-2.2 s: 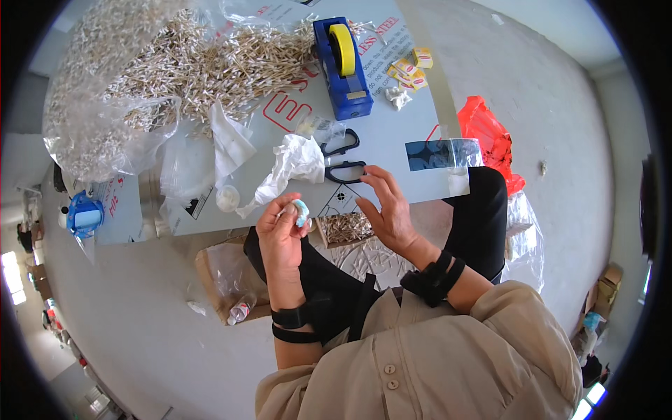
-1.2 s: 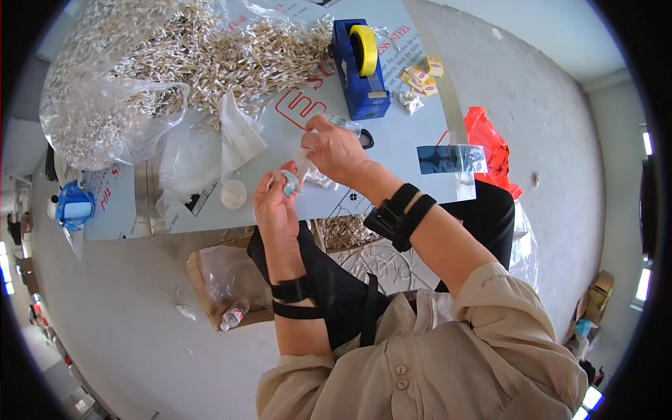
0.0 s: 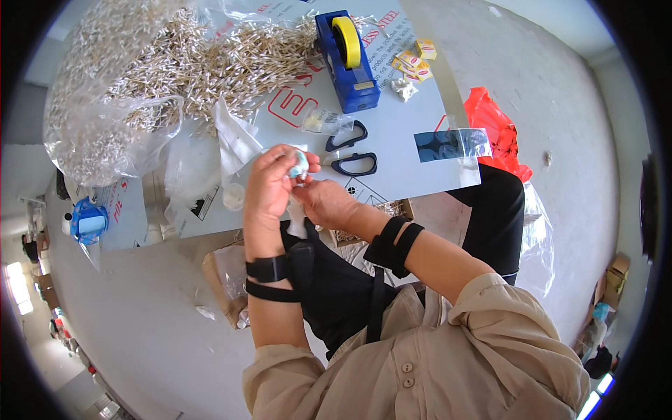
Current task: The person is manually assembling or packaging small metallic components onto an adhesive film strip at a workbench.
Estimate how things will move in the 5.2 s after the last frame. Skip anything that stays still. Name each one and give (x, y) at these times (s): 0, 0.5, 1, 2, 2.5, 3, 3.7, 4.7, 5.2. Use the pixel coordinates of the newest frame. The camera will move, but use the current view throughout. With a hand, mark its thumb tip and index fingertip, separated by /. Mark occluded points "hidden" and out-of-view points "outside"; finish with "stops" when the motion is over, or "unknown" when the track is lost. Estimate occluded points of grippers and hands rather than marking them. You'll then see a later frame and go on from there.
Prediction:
small blue-stained tissue wad: (298, 166) (299, 180) (295, 179) (292, 181) (294, 181) (294, 182) (294, 181) (292, 179) (302, 178)
large crumpled white tissue: (295, 164) (281, 169) (292, 165) stops
torn piece of white tissue: (297, 218) (317, 207) (441, 199) (432, 181) (405, 181) (409, 147) (439, 117) (391, 127) (426, 174)
left hand: (289, 151)/(295, 151) (294, 167)/(298, 173) (289, 165)/(291, 173) (286, 166)/(289, 175) (288, 165)/(291, 173) (288, 165)/(292, 173) (286, 166)/(292, 173) (285, 163)/(290, 169) (292, 166)/(301, 159)
right hand: (308, 205)/(303, 200) (311, 212)/(309, 201) (422, 208)/(427, 208) (434, 188)/(440, 165) (407, 187)/(414, 165) (405, 176)/(409, 164) (432, 120)/(432, 115) (385, 134)/(384, 125) (414, 176)/(409, 171)

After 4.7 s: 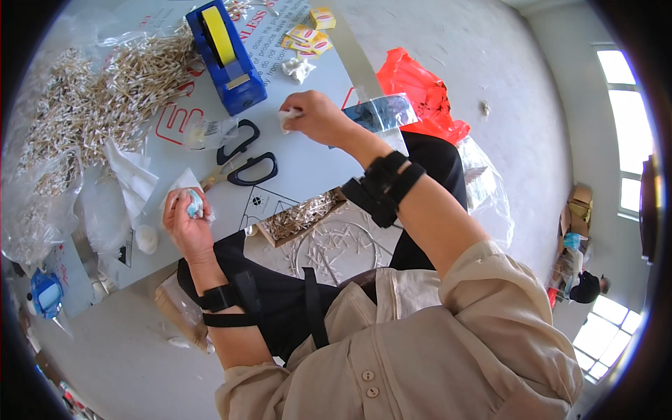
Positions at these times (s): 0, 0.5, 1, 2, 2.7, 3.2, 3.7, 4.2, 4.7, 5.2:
small blue-stained tissue wad: (194, 205) (198, 206) (330, 189) (328, 197) hidden hidden (264, 251) (322, 212) (350, 194) (350, 198)
torn piece of white tissue: (288, 118) (331, 165) (348, 163) (341, 174) (327, 182) (329, 188) hidden hidden hidden hidden
folded white tissue sheet: (132, 178) (132, 178) (132, 178) (132, 178) (129, 178) (117, 192) (272, 208) (318, 171) (356, 147) (336, 167)
left hand: (182, 190)/(190, 194) (184, 197)/(193, 184) (335, 183)/(327, 170) (330, 184)/(335, 175) (124, 195)/(121, 202) (107, 197)/(105, 200) (261, 219)/(257, 222) (334, 199)/(302, 166) (335, 213)/(287, 174) (376, 232)/(333, 146)
right hand: (286, 125)/(282, 115) (324, 167)/(318, 163) (343, 166)/(348, 166) (347, 179)/(335, 178) (327, 183)/(326, 185) (324, 184)/(313, 176) (275, 218)/(258, 206) (329, 175)/(309, 174) (362, 157)/(347, 151) (341, 169)/(333, 173)

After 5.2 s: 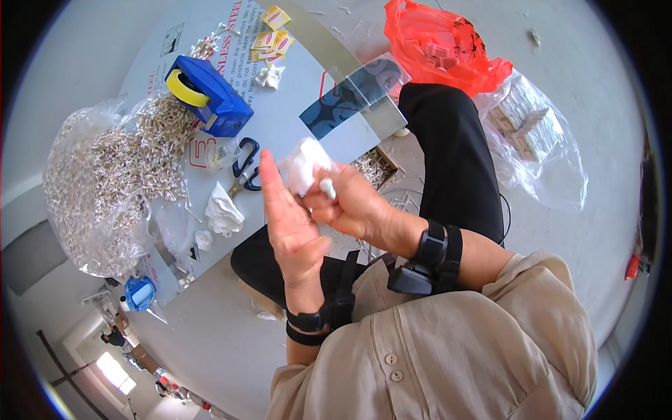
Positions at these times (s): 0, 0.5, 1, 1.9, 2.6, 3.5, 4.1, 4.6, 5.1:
small blue-stained tissue wad: (328, 189) (341, 193) (357, 198) (359, 171) (361, 175) (361, 174) (363, 175) (364, 179) (370, 178)
folded white tissue sheet: (304, 165) (274, 184) (327, 173) (312, 105) (316, 102) (319, 101) (317, 129) (307, 104) (284, 143)
left hand: (327, 227)/(272, 158) (233, 213)/(277, 157) (309, 186)/(300, 160) (309, 117)/(308, 111) (310, 115)/(310, 108) (311, 108)/(312, 106) (303, 141)/(308, 136) (303, 131)/(304, 110) (305, 169)/(299, 147)
right hand: (313, 164)/(305, 170) (295, 191)/(287, 185) (325, 173)/(320, 186) (345, 152)/(342, 160) (349, 156)/(346, 163) (349, 155)/(347, 165) (351, 156)/(349, 165) (350, 160)/(349, 170) (358, 159)/(357, 168)

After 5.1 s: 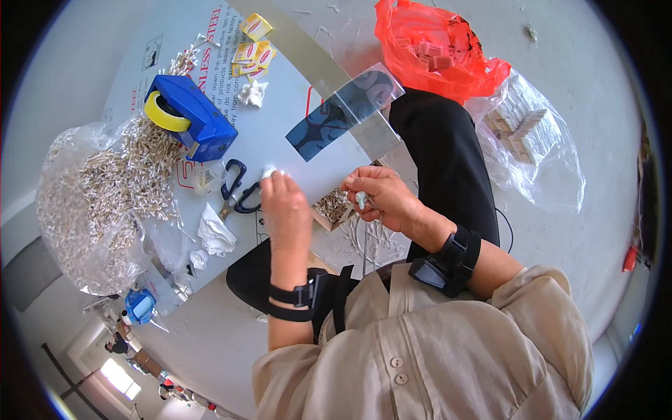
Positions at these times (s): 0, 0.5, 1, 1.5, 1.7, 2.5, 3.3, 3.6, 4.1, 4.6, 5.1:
small blue-stained tissue wad: (361, 199) (353, 195) (320, 218) (288, 239) (294, 239) hidden (272, 234) (289, 229) (308, 223) hidden hidden
folded white tissue sheet: (270, 172) (287, 204) (314, 208) (288, 228) (297, 237) (304, 236) (285, 236) (295, 235) (311, 225) (301, 240) (320, 227)
left hand: (295, 189)/(288, 166) (294, 213)/(288, 196) (334, 228)/(324, 207) (280, 239)/(271, 226) (285, 238)/(278, 223) (311, 234)/(305, 220) (268, 232)/(266, 222) (284, 228)/(279, 224) (307, 240)/(299, 215) (311, 229)/(298, 223) (315, 236)/(309, 216)
right hand: (348, 179)/(348, 189) (361, 162)/(346, 185) (355, 187)/(318, 204) (345, 218)/(335, 207) (336, 233)/(327, 221) (328, 259)/(327, 256) (340, 202)/(330, 198) (309, 226)/(297, 211) (318, 207)/(322, 205) (312, 233)/(307, 238) (319, 227)/(313, 217)

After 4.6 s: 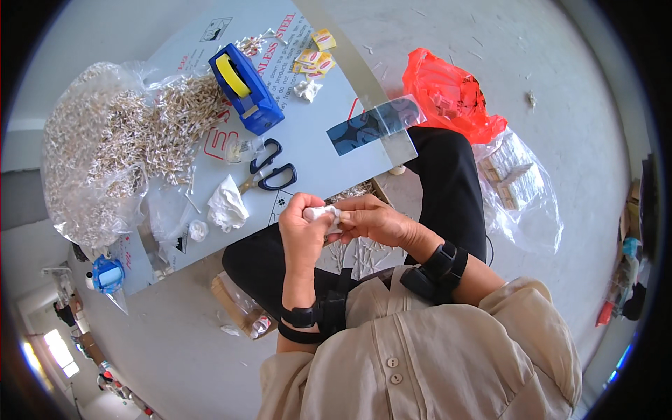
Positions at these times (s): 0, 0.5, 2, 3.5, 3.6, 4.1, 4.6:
folded white tissue sheet: (324, 217) (342, 211) (296, 85) (212, 178) (210, 181) (203, 177) (203, 177)
small crumpled white tissue ball: (307, 90) (307, 90) (291, 94) hidden hidden hidden hidden
left hand: (333, 212)/(322, 205) (335, 219)/(337, 197) (304, 198)/(295, 186) (197, 182)/(197, 179) (195, 185)/(193, 180) (248, 148)/(235, 136) (261, 124)/(249, 123)
right hand: (337, 212)/(329, 218) (339, 214)/(334, 205) (313, 91)/(311, 89) (276, 100)/(279, 105) (271, 98)/(278, 101) (260, 103)/(265, 101) (251, 102)/(257, 104)

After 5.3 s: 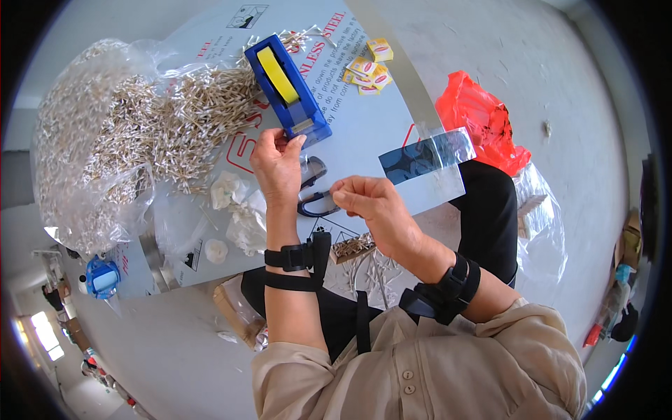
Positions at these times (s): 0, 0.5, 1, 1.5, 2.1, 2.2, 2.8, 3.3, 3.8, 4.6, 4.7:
strip of clear adhesive tape: (317, 160) (322, 174) (323, 177) (315, 174) (311, 178) (313, 178) (325, 190) (396, 177) (426, 134) (433, 147) (427, 155)
left hand: (302, 138)/(286, 134) (298, 140)/(285, 136) (301, 127)/(304, 134) (295, 125)/(293, 131) (285, 119)/(290, 129) (289, 122)/(290, 129) (303, 142)/(298, 147) (376, 125)/(370, 120) (415, 112)/(408, 96) (432, 102)/(425, 94) (420, 103)/(414, 96)
right hand: (336, 191)/(331, 195) (348, 207)/(339, 214) (349, 205)/(341, 215) (338, 204)/(331, 217) (331, 217)/(325, 229) (335, 214)/(329, 225) (345, 226)/(346, 235) (412, 220)/(414, 222) (442, 177)/(436, 163) (449, 185)/(443, 187) (442, 192)/(439, 199)

